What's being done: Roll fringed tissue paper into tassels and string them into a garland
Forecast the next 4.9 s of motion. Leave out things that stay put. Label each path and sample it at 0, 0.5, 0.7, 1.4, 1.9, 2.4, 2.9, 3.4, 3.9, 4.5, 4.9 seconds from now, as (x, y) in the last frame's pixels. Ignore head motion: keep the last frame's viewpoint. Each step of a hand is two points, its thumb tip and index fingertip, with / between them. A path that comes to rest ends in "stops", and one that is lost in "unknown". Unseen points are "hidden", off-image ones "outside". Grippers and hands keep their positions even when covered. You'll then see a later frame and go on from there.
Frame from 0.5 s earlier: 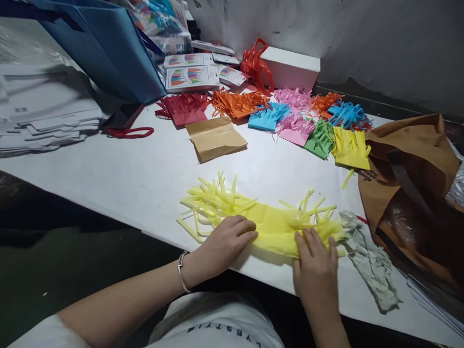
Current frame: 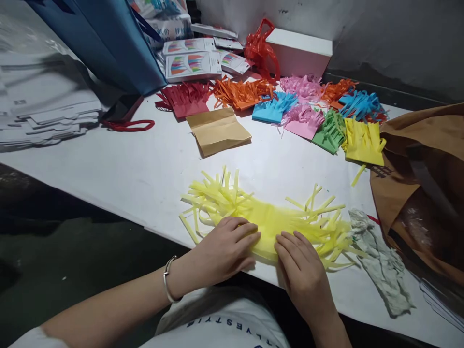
yellow fringed tissue paper: (268, 234) (269, 221) (270, 218) (265, 221) (268, 216) (260, 222) (264, 226) (257, 224) (252, 221) (261, 230) (264, 229)
left hand: (255, 256)/(261, 239) (251, 212)/(248, 218) (253, 206)/(248, 211) (252, 221)/(251, 227) (251, 207)/(243, 215) (231, 209)/(236, 214) (241, 234)/(251, 228) (241, 219)/(237, 224) (246, 222)/(241, 217) (244, 225)/(241, 231) (245, 219)/(242, 224)
right hand: (282, 254)/(272, 245) (285, 221)/(283, 228) (288, 215)/(288, 214) (279, 235)/(271, 231) (285, 219)/(287, 229) (282, 238)/(275, 234) (280, 245)/(271, 236) (276, 227)/(276, 236) (265, 231)/(259, 234) (283, 242)/(274, 238) (282, 229)/(278, 227)

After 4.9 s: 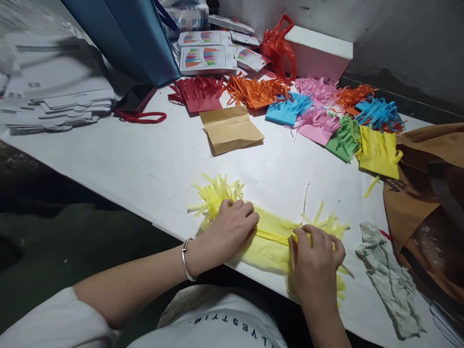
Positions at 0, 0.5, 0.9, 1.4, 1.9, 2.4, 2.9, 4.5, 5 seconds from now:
yellow fringed tissue paper: (273, 236) (264, 230) (272, 242) (277, 242) (275, 231) (353, 259) outside outside hidden
left hand: (254, 224)/(251, 229) (261, 229)/(256, 236) (259, 231)/(255, 237) (259, 228)/(256, 235) (268, 235)/(261, 241) (269, 230)/(271, 221) (365, 342)/(393, 334) outside unknown
right hand: (292, 238)/(288, 235) (270, 237)/(265, 244) (294, 258)/(283, 253) (293, 249)/(288, 251) (281, 239)/(275, 244) (405, 287)/(395, 279) outside outside/(416, 337) unknown

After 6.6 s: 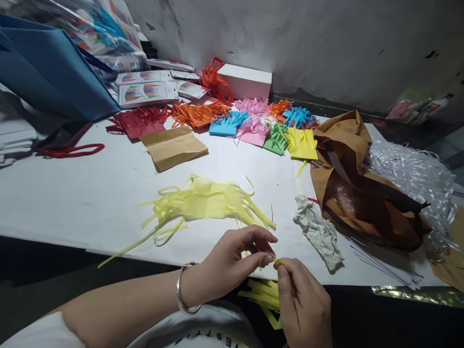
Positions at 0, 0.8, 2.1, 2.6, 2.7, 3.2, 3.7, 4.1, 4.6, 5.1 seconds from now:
yellow fringed tissue paper: (270, 286) (270, 291) (218, 183) (152, 166) (108, 159) (109, 172) stops
yellow fringed tissue paper: (203, 201) (203, 201) (203, 201) (203, 201) (203, 201) (219, 208) (237, 225) stops
left hand: (271, 255)/(275, 244) (259, 264)/(271, 256) (167, 151)/(164, 150) (67, 126)/(71, 120) (41, 108)/(35, 98) (201, 218)/(203, 223) (223, 239)/(222, 234) (219, 251)/(224, 234) (221, 216)/(216, 225) (225, 222)/(227, 217)
right hand: (283, 271)/(273, 269) (274, 275)/(266, 281) unknown

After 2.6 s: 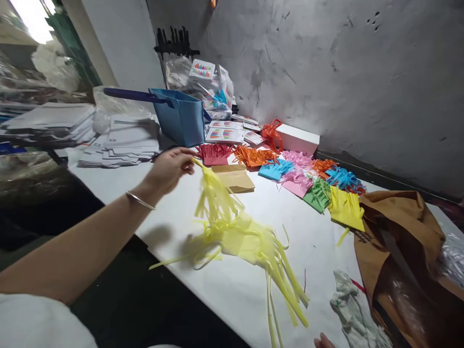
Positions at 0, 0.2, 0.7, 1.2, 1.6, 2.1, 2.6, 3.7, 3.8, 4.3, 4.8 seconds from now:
yellow fringed tissue paper: (213, 189) (190, 177) (186, 185) stops
yellow fringed tissue paper: (243, 240) (243, 240) (255, 248) (268, 277) (269, 279) (265, 277) (267, 274) (262, 296) (264, 296) (264, 289) (263, 306)
left hand: (194, 158)/(197, 156) (187, 146)/(186, 140) (240, 254)/(240, 261) (255, 289)/(254, 282) (250, 303)/(258, 284) (256, 259)/(249, 268) (260, 269)/(263, 264) (247, 285)/(250, 292) (251, 278)/(247, 285) (258, 279)/(258, 276) (250, 287)/(248, 296)

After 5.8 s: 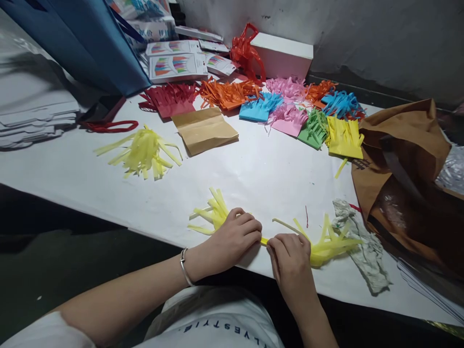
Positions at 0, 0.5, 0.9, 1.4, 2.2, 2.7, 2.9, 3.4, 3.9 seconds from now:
yellow fringed tissue paper: (264, 241) (269, 242) (270, 242) (274, 247) (304, 292) (327, 301) (350, 308) (341, 282) (372, 288)
left hand: (258, 238)/(259, 242) (260, 230)/(256, 238) (261, 240)/(258, 246) (273, 245)/(273, 251) (312, 302)/(299, 297) (323, 289)/(329, 292) (331, 289)/(347, 310) (349, 270)/(340, 277) (405, 282)/(384, 281)
right hand: (272, 245)/(267, 246) (281, 242)/(279, 246) (279, 247)/(272, 244) (282, 253)/(276, 248) (314, 293)/(305, 287) (330, 300)/(346, 289) (347, 312)/(346, 270) (357, 286)/(331, 274) (371, 287)/(370, 271)

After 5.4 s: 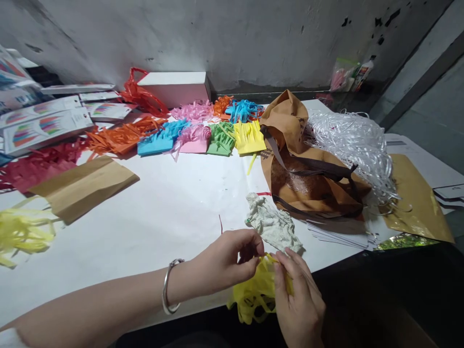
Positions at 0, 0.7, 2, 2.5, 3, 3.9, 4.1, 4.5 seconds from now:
yellow fringed tissue paper: (262, 280) (252, 290) (246, 300) (271, 261) (270, 263) (188, 332) (183, 337) (178, 341)
left hand: (258, 263)/(260, 261) (256, 276)/(262, 277) (253, 263)/(261, 274) (300, 196)/(302, 203) (307, 193)/(306, 196) (186, 290)/(195, 280) (177, 299)/(187, 291) (170, 314)/(183, 309)
right hand: (277, 265)/(277, 253) (271, 271)/(261, 266) (266, 276)/(259, 263) (290, 264)/(281, 268) (287, 263)/(278, 261) (204, 304)/(199, 304) (198, 311)/(193, 314) (195, 314)/(185, 324)

